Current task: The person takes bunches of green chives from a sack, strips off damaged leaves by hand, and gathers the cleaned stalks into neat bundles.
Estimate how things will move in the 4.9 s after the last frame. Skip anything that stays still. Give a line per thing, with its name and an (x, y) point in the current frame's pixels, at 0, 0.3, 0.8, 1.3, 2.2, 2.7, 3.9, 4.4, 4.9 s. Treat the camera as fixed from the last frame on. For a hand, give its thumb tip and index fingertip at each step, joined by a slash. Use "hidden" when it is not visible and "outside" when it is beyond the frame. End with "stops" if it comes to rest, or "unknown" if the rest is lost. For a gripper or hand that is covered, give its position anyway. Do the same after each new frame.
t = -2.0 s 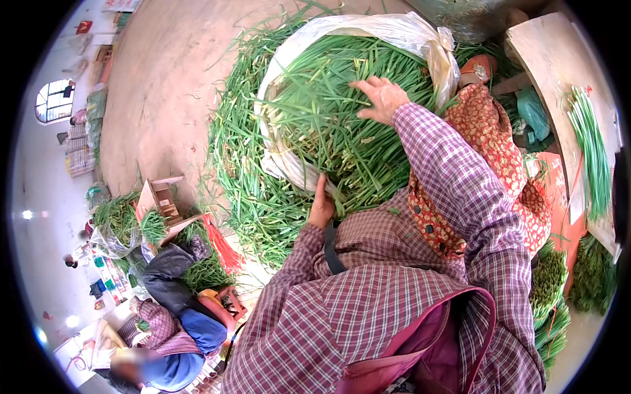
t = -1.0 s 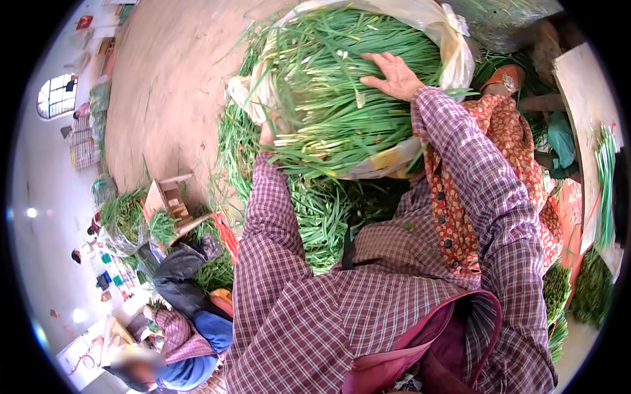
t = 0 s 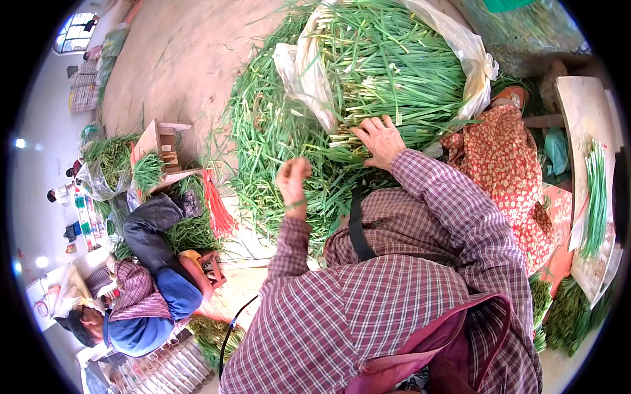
bunch of green chives: hidden (394, 139) (398, 125) (406, 107) (425, 99) (425, 95) (436, 96) (490, 90) (250, 96)
left hand: (301, 159)/(300, 157) (341, 147)/(355, 145) (366, 137)/(369, 124) (346, 146)/(345, 146) (410, 116)/(413, 110) (399, 124)/(397, 117) (431, 113)/(432, 111) (398, 134)/(399, 113) (226, 187)/(241, 95)
right hand: (366, 164)/(354, 129) (372, 164)/(361, 133) (379, 155)/(372, 106) (392, 130)/(391, 95) (414, 105)/(417, 76) (418, 104)/(422, 84) (422, 111)/(426, 76) (519, 32)/(517, 18) outside

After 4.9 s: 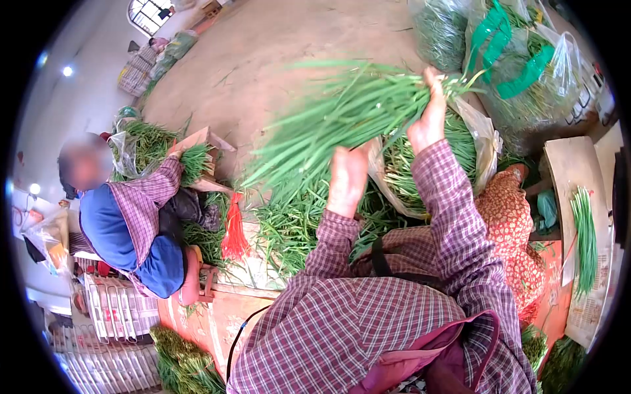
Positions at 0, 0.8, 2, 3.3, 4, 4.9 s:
bunch of green chives: (347, 118) (275, 117) (320, 101) (302, 96) (310, 95) (319, 97)
left hand: (337, 152)/(348, 112) (284, 101)/(283, 89) (288, 36)/(292, 46) (254, 49)/(257, 54) (253, 61)/(258, 65) (259, 59)/(268, 65)
right hand: (429, 72)/(418, 72) (377, 193)/(381, 186) (376, 174)/(376, 169) (384, 139)/(387, 144) (414, 135)/(413, 130) (420, 136)/(418, 131)

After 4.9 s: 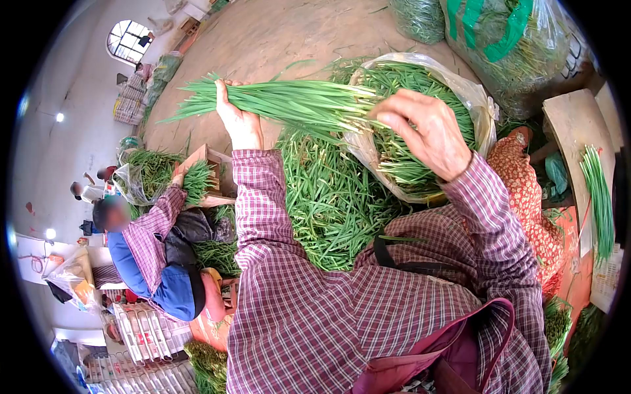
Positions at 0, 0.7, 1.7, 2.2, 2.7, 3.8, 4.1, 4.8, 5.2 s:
bunch of green chives: (284, 103) (295, 100) (294, 95) (269, 96) (293, 94) (318, 84) (320, 87) (312, 89) (307, 89)
left hand: (216, 82)/(226, 86) (216, 85)/(227, 86) (228, 93)/(244, 87) (207, 106)/(222, 97) (227, 92)/(240, 86) (259, 85)/(278, 79) (262, 83)/(280, 78) (247, 85)/(263, 82) (242, 87)/(255, 85)
right hand: (380, 127)/(380, 121) (390, 100)/(398, 102) (401, 96)/(409, 84) (424, 104)/(425, 104) (351, 124)/(346, 131) (373, 101)/(383, 89) (382, 110)/(384, 103) (369, 104)/(383, 92) (396, 118)/(391, 118)

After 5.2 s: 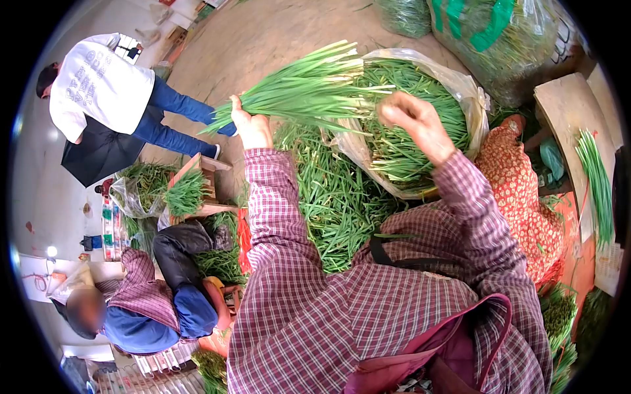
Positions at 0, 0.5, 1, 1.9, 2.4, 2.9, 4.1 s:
bunch of green chives: (294, 93) (287, 94) (277, 92) (447, 151) (451, 161) (449, 160) (468, 172)
left hand: (229, 94)/(243, 92) (217, 80)/(229, 83) (234, 66)/(243, 69) (474, 249)/(489, 246) (366, 128)/(357, 120) (415, 149)/(393, 125) (323, 131)/(317, 127)
right hand: (382, 115)/(378, 115) (383, 167)/(382, 158) (375, 170)/(376, 159) (454, 156)/(432, 154) (456, 182)/(449, 171) (454, 186)/(446, 170) (479, 204)/(465, 188)

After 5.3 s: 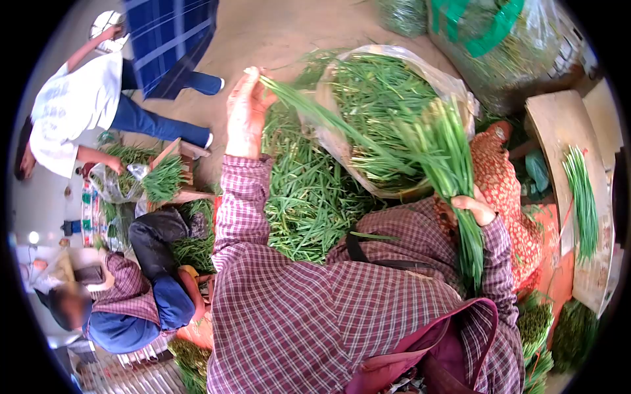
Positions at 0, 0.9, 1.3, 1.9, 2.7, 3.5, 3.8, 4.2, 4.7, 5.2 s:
bunch of green chives: (452, 177) (414, 165) (420, 165) (415, 169) (415, 172) (409, 177) (410, 178) (403, 169) (392, 175) (400, 178)
left hand: (255, 73)/(258, 71) (350, 112)/(348, 110) (357, 135)/(360, 134) (331, 119)/(330, 119) (288, 94)/(282, 88) (366, 130)/(361, 120) (337, 101)/(337, 101) (318, 115)/(317, 104) (363, 102)/(355, 101) (302, 83)/(301, 84)
right hand: (454, 201)/(444, 185) (413, 178)/(399, 163) (419, 183)/(412, 173) (420, 203)/(410, 178) (418, 207)/(410, 181) (412, 210)/(403, 183) (413, 212)/(403, 182) (401, 200)/(394, 162) (393, 200)/(393, 158) (399, 202)/(398, 159)

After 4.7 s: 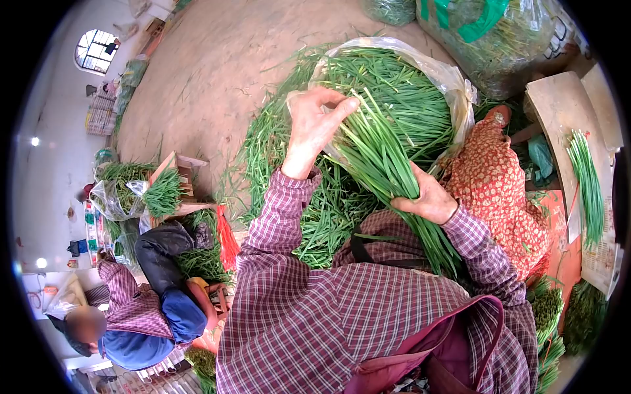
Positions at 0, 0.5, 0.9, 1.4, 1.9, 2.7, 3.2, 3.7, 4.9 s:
bunch of green chives: (392, 177) (400, 179) (403, 173) (398, 151) (350, 149) (350, 158) (350, 162) (355, 164) (329, 153)
left hand: (356, 105)/(347, 103) (291, 89)/(289, 90) (345, 130)/(341, 119) (317, 140)/(333, 135) (343, 142)/(370, 122) (331, 134)/(346, 122) (317, 135)/(354, 124) (311, 137)/(359, 126) (321, 146)/(331, 128)
right hand: (395, 203)/(392, 159) (401, 204)/(398, 160) (405, 204)/(400, 162) (394, 179)/(386, 148) (345, 171)/(339, 158) (358, 159)/(367, 152) (416, 113)/(405, 116) (467, 38)/(442, 32) (326, 93)/(336, 93)

